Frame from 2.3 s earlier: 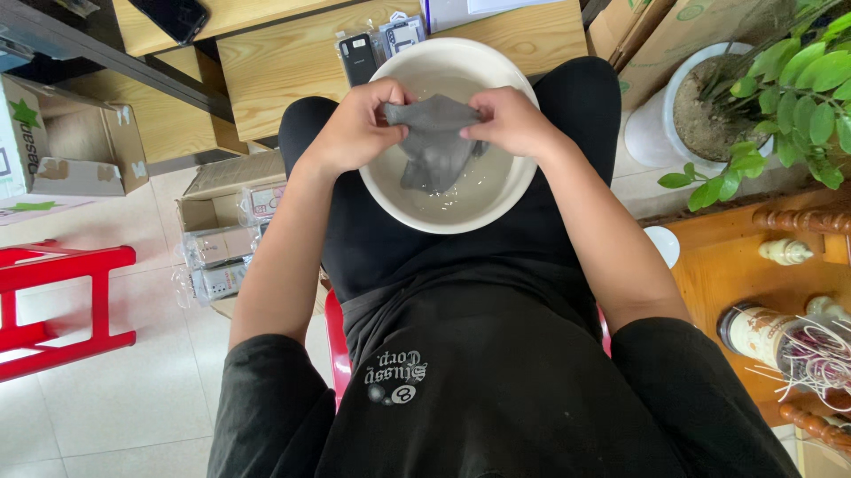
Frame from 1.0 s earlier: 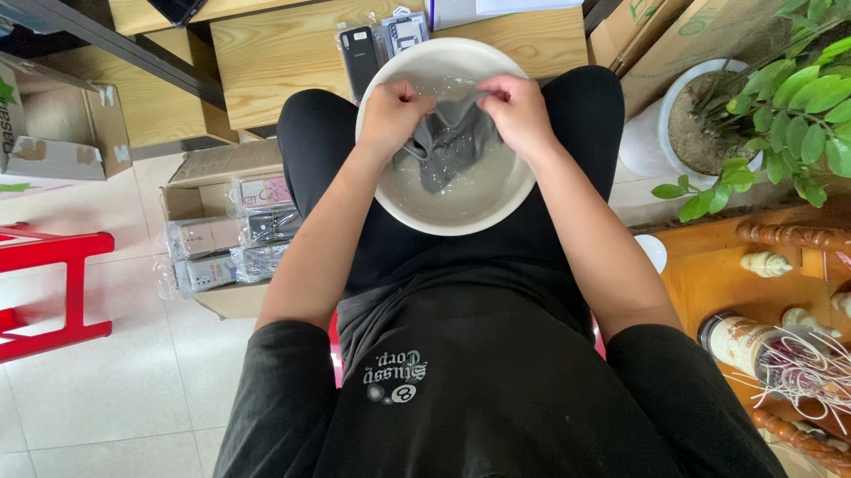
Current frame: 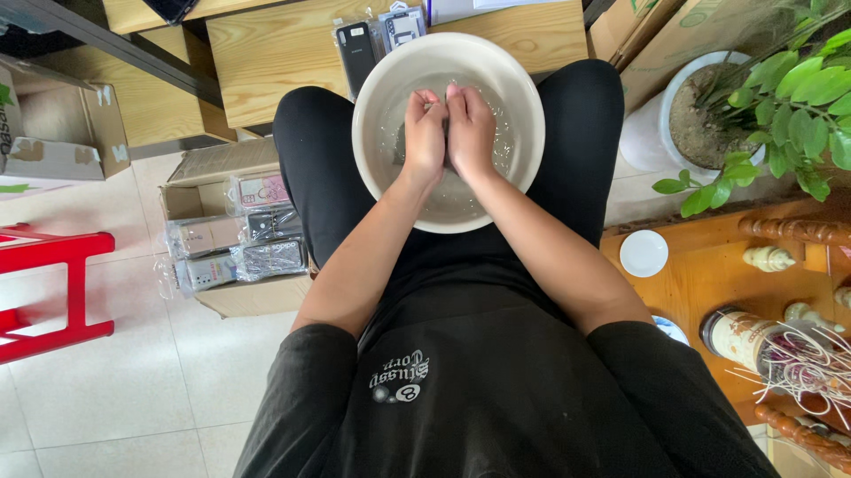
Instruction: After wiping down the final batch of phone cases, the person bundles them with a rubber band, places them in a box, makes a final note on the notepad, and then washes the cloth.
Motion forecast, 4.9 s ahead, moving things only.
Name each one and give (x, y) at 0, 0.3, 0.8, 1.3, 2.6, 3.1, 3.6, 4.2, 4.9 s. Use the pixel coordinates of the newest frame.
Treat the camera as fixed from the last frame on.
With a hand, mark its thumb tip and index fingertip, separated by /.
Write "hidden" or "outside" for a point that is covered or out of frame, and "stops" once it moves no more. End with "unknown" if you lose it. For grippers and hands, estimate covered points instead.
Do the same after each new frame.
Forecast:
left hand: (445, 119)/(433, 117) (442, 119)/(438, 110) (443, 108)/(437, 102) (420, 94)/(413, 111) (437, 99)/(448, 119) (434, 104)/(412, 105) (441, 100)/(442, 117) (445, 99)/(446, 117) (430, 80)/(427, 99)
right hand: (455, 93)/(453, 118) (462, 97)/(458, 126) (476, 69)/(485, 103) (465, 89)/(481, 107) (452, 84)/(447, 108) (460, 125)/(471, 100) (459, 76)/(474, 107) (449, 94)/(448, 126) (447, 96)/(457, 129)

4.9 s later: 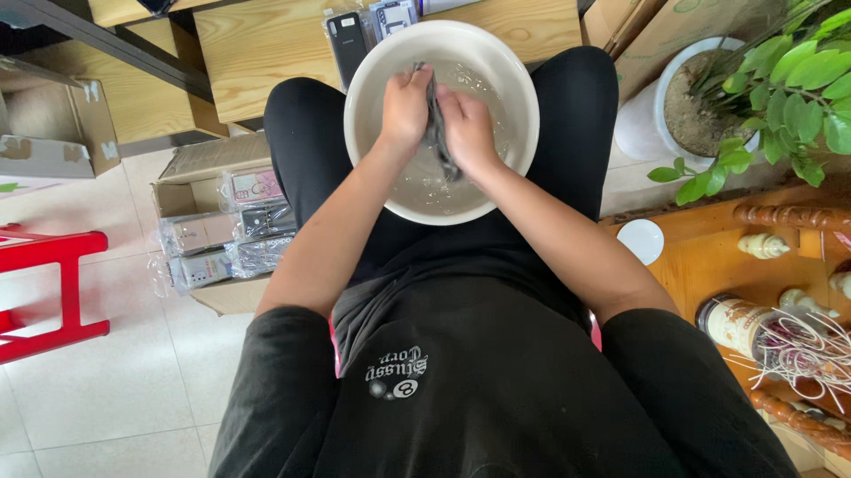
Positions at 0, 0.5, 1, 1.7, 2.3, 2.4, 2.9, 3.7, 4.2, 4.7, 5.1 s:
grey cloth: (436, 126) (442, 123) (449, 116) (428, 119) (419, 116) (422, 116) (453, 114) (444, 124) (436, 121) (439, 147) (450, 137)
left hand: (428, 73)/(425, 92) (431, 125)/(418, 109) (402, 111)/(416, 97) (422, 74)/(439, 58) (405, 98)/(424, 76) (397, 110)/(413, 92) (391, 123)/(421, 109) (414, 123)/(406, 122) (431, 82)/(437, 107) (416, 83)/(421, 105) (422, 130)/(395, 108)
right hand: (446, 89)/(456, 122) (456, 122)/(457, 108) (464, 86)/(472, 79) (422, 205)/(420, 190) (462, 132)/(463, 135) (467, 122)/(473, 126) (494, 97)/(485, 82) (464, 102)/(475, 117) (458, 69)/(461, 101) (448, 106)/(449, 119) (492, 115)/(487, 94)

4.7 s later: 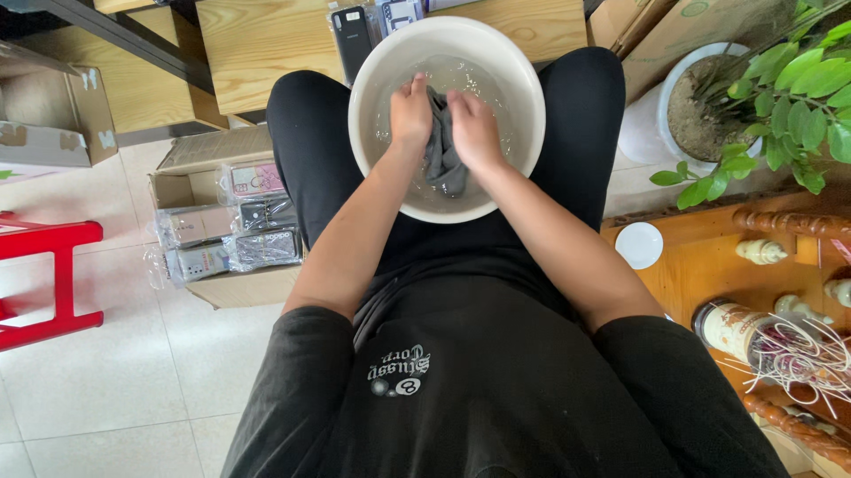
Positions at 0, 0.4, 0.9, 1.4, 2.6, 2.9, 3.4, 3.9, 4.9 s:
grey cloth: (441, 143) (453, 134) (455, 134) (444, 128) (445, 131) (447, 125) (449, 113) (453, 133) (438, 129)
left hand: (421, 77)/(426, 101) (425, 125)/(398, 102) (412, 139)/(416, 140) (440, 71)/(447, 95) (430, 78)/(426, 92) (420, 122)/(410, 108) (441, 70)/(448, 95) (447, 93)/(449, 111) (428, 122)/(420, 113)
right hand: (452, 102)/(453, 116) (496, 112)/(492, 91) (491, 110)/(493, 120) (454, 78)/(452, 105) (450, 103)/(467, 95) (471, 132)/(479, 109) (457, 76)/(459, 106) (457, 83)/(464, 117) (456, 141)/(458, 129)

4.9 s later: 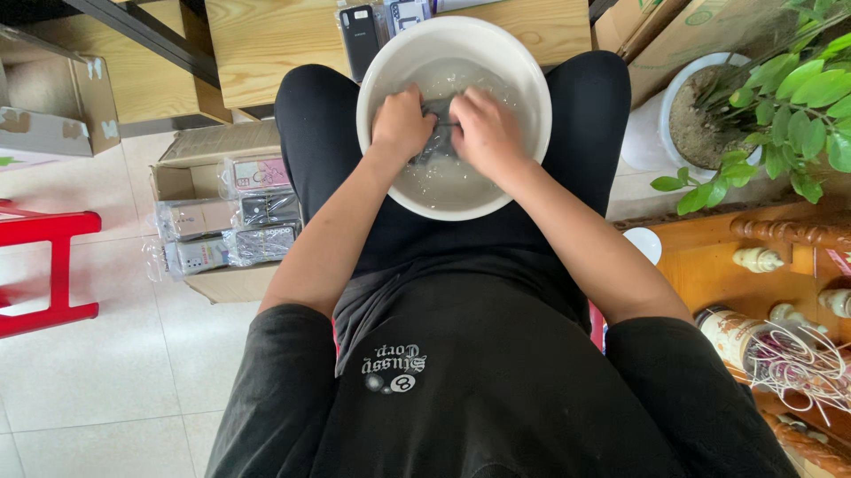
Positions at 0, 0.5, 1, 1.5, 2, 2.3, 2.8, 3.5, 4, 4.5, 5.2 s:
grey cloth: (439, 129) (444, 116) (470, 107) (456, 108) (456, 86) (457, 81) (446, 119) (462, 119) (466, 80) (450, 102) (453, 90)
left hand: (428, 122)/(421, 113) (435, 103)/(425, 101) (442, 117)/(438, 119) (429, 145)/(434, 129) (424, 74)/(403, 72) (409, 62)/(412, 68) (441, 115)/(440, 118) (456, 114)/(445, 115) (481, 82)/(454, 54) (455, 74)/(446, 61) (414, 124)/(420, 91)
right hand: (456, 141)/(459, 129) (460, 128)/(458, 134) (491, 84)/(473, 78) (477, 139)/(474, 123) (503, 84)/(475, 35) (527, 77)/(502, 42) (473, 126)/(462, 125) (474, 96)/(473, 91) (478, 39)/(475, 40) (460, 105)/(495, 27) (480, 104)/(455, 63)

